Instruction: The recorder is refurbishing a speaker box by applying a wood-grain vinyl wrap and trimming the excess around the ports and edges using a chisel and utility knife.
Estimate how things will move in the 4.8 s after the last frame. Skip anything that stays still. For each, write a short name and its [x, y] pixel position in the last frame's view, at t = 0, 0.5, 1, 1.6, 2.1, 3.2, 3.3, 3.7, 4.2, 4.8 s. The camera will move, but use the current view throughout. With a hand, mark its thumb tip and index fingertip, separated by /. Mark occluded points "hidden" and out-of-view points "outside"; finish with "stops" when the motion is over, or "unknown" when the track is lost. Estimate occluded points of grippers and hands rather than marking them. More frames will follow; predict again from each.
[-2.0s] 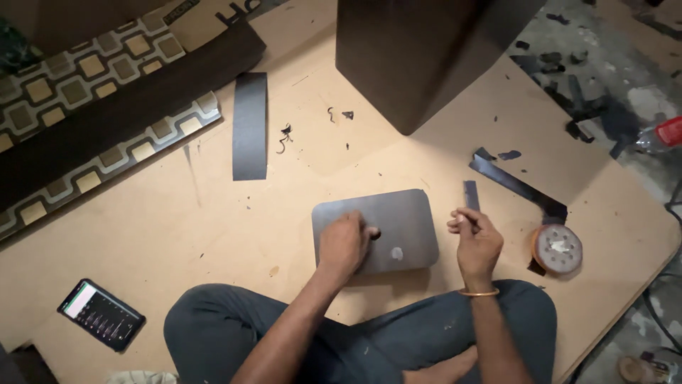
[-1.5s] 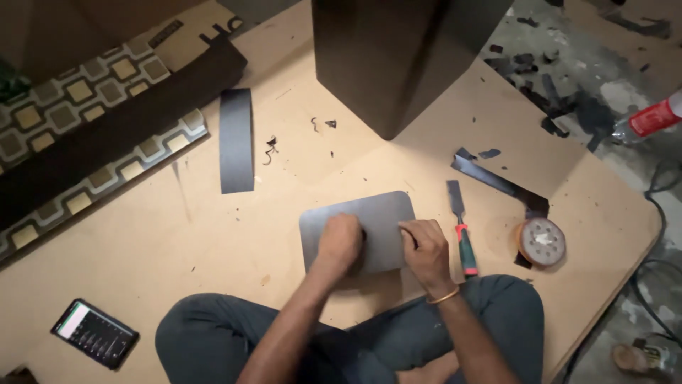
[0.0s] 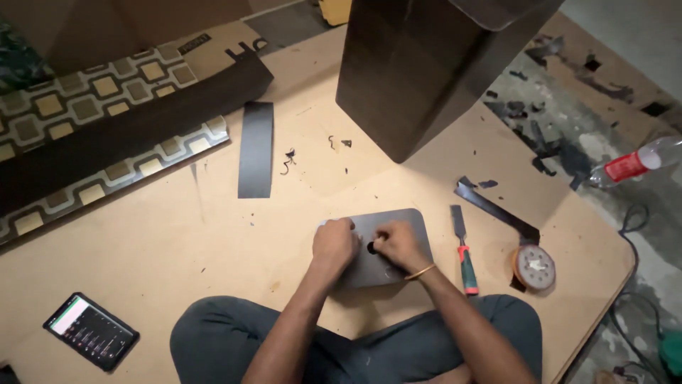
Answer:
left hand: [356, 236]/[349, 228] [370, 244]/[362, 245] [377, 242]/[366, 237] [376, 247]/[361, 231] [365, 230]/[364, 215] [361, 232]/[360, 231] [365, 227]/[366, 232] [391, 246]/[398, 248] [373, 242]/[357, 245] [366, 246]/[362, 250]
right hand: [378, 241]/[378, 238] [469, 234]/[473, 235] [459, 234]/[463, 228] [393, 271]/[390, 264] [479, 232]/[481, 226] [416, 239]/[415, 233] [407, 245]/[409, 233] [409, 246]/[409, 242] [459, 236]/[458, 218] [375, 218]/[377, 218]

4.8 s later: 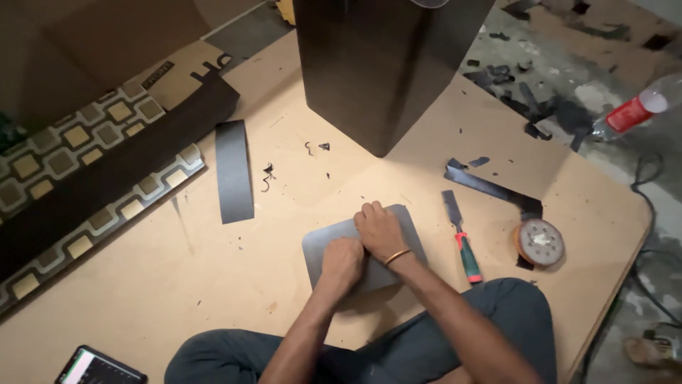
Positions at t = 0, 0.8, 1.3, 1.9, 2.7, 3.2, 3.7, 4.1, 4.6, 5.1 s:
left hand: [359, 252]/[356, 256] [343, 249]/[348, 225] [311, 246]/[306, 247] [307, 240]/[310, 240] [364, 239]/[358, 247] [362, 242]/[360, 250] [355, 255]/[356, 258] [360, 256]/[358, 255] [359, 253]/[360, 249] [315, 233]/[302, 229]
right hand: [363, 222]/[366, 221] [401, 247]/[414, 228] [355, 259]/[362, 256] [361, 251]/[365, 251] [443, 233]/[436, 239] [424, 231]/[424, 234] [423, 233]/[425, 234] [423, 234]/[425, 235] [402, 253]/[418, 235] [402, 257]/[417, 242]

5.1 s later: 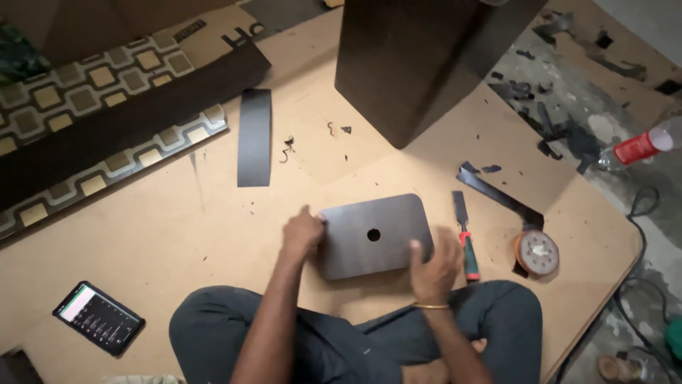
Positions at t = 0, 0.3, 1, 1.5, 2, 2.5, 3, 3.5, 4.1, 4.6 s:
small dark wood-grain speaker box: [374, 237] [392, 235] [406, 249] [409, 262] [380, 272] [376, 267] [374, 261] [371, 263] [369, 265] [362, 257]
left hand: [324, 215]/[310, 210] [337, 199]/[328, 203] [355, 204]/[360, 193] [400, 240]/[360, 192] [381, 233]/[338, 192] [371, 227]/[345, 192] [365, 218]/[341, 193] [363, 215]/[341, 194] [366, 216]/[341, 199] [361, 213]/[339, 199]
right hand: [409, 248]/[425, 236] [471, 249]/[456, 239] [476, 250]/[478, 230] [459, 252]/[454, 240] [418, 263]/[406, 262] [412, 253]/[412, 252] [388, 235]/[391, 232] [386, 235]/[396, 227] [402, 231]/[402, 231] [385, 238]/[380, 229]

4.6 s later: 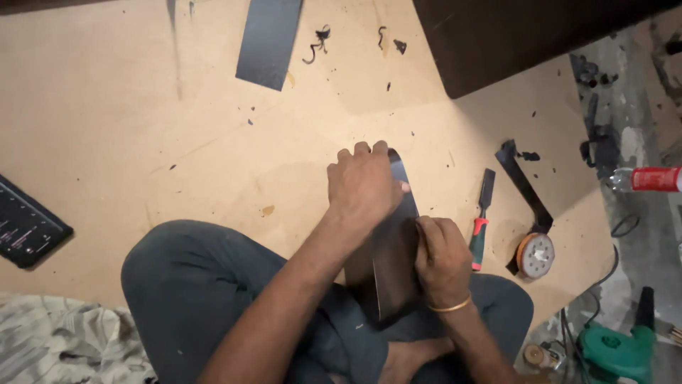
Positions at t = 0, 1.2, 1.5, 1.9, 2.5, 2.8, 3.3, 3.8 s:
chisel with red and green handle: [481, 220] [481, 220] [481, 220] [481, 220] [481, 220] [483, 222] [422, 352] outside
left hand: [403, 189]/[381, 158] [413, 191]/[381, 162] [413, 191]/[385, 163] [414, 189]/[388, 160] [413, 212]/[418, 183] [405, 211]/[416, 195] [473, 301]/[466, 296] [488, 332]/[498, 302]
right hand: [420, 230]/[420, 219] [437, 222]/[438, 216] [425, 221]/[433, 220] [423, 222]/[436, 219] [483, 226]/[483, 228] [466, 241]/[485, 228] outside/[417, 343] outside/[440, 383]

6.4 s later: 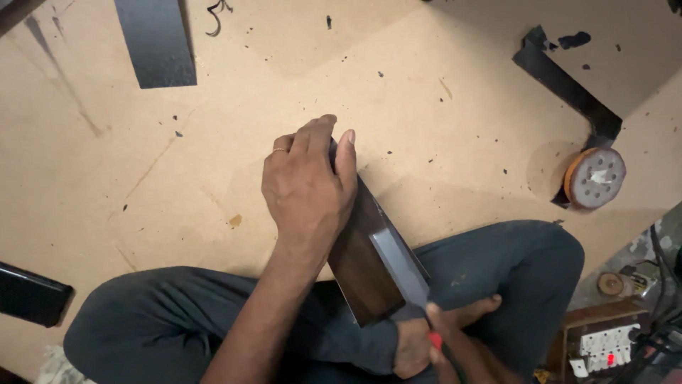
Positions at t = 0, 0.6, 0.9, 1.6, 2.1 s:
small dark wood-grain speaker box: [360, 240] [355, 240] [356, 241] [359, 237] [368, 226]
chisel with red and green handle: [424, 315] [418, 308] [417, 307] [492, 189] [464, 150]
left hand: [348, 136]/[329, 118] [344, 136]/[326, 118] [345, 140]/[325, 120] [391, 215]/[377, 163] [318, 120]/[324, 92]
right hand: [445, 376]/[437, 348] [439, 336]/[433, 314] [439, 333]/[432, 315] [479, 212]/[495, 188] [459, 177]/[462, 166]

